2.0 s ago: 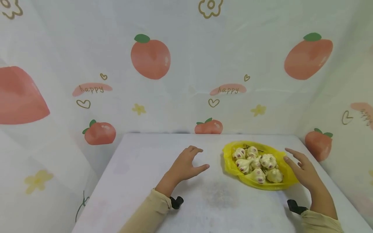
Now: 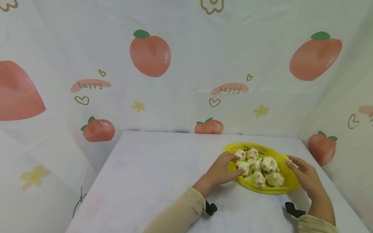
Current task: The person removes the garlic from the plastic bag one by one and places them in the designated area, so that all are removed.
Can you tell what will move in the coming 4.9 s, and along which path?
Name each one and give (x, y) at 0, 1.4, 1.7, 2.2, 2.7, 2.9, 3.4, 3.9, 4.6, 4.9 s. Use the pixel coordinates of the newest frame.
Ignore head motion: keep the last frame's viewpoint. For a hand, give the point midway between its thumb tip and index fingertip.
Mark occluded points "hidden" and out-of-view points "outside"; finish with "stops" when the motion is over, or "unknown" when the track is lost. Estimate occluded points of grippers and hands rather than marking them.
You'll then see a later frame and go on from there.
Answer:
white garlic bulb: (244, 168) (243, 167) (244, 164) (239, 155) (212, 153) (207, 156) (206, 159) stops
left hand: (241, 167) (242, 168) (242, 166) (236, 158) (211, 155) (205, 158) (203, 162) (203, 159) (207, 155) (213, 154)

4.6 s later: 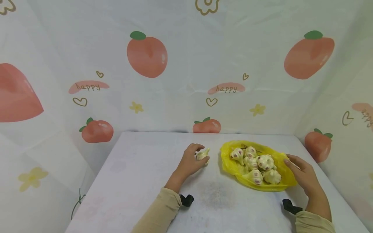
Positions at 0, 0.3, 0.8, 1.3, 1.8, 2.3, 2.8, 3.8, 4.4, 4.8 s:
left hand: (205, 154) (210, 153) (226, 159) (242, 167) (251, 172) (253, 175) (258, 178) stops

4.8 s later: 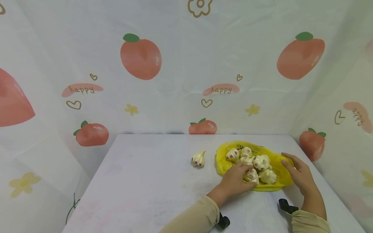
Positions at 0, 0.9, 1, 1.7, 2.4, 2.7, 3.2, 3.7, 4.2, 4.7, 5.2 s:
white garlic bulb: (251, 176) (251, 175) (251, 174) (244, 166) (207, 151) (193, 149) (183, 150) (181, 155) (182, 158) stops
left hand: (255, 177) (254, 176) (254, 176) (245, 168) (207, 152) (193, 150) (183, 151) (181, 155) (182, 157) (182, 157) (183, 154)

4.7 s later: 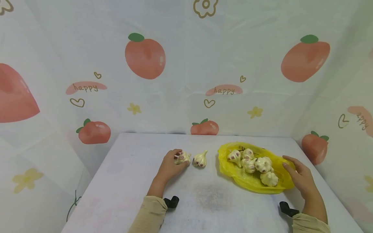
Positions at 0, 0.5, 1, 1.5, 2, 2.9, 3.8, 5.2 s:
left hand: (184, 157) (185, 154) (190, 150) (202, 149) (215, 150) (229, 148) (235, 152) (234, 159)

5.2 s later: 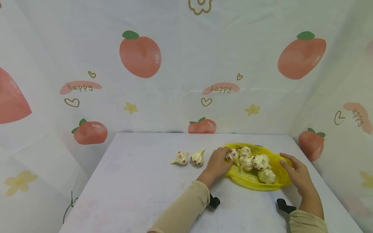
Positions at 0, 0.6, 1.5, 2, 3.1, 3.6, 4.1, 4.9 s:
white garlic bulb: (232, 155) (234, 154) (232, 151) (223, 149) (186, 146) (174, 148) (166, 150) (165, 154)
left hand: (232, 158) (232, 157) (231, 152) (222, 149) (183, 145) (171, 147) (162, 150) (161, 154)

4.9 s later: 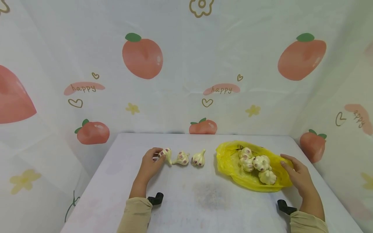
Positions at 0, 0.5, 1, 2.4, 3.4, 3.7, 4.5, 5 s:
left hand: (162, 154) (162, 155) (161, 154) (185, 148) (220, 146) (222, 141) (237, 133) (245, 150)

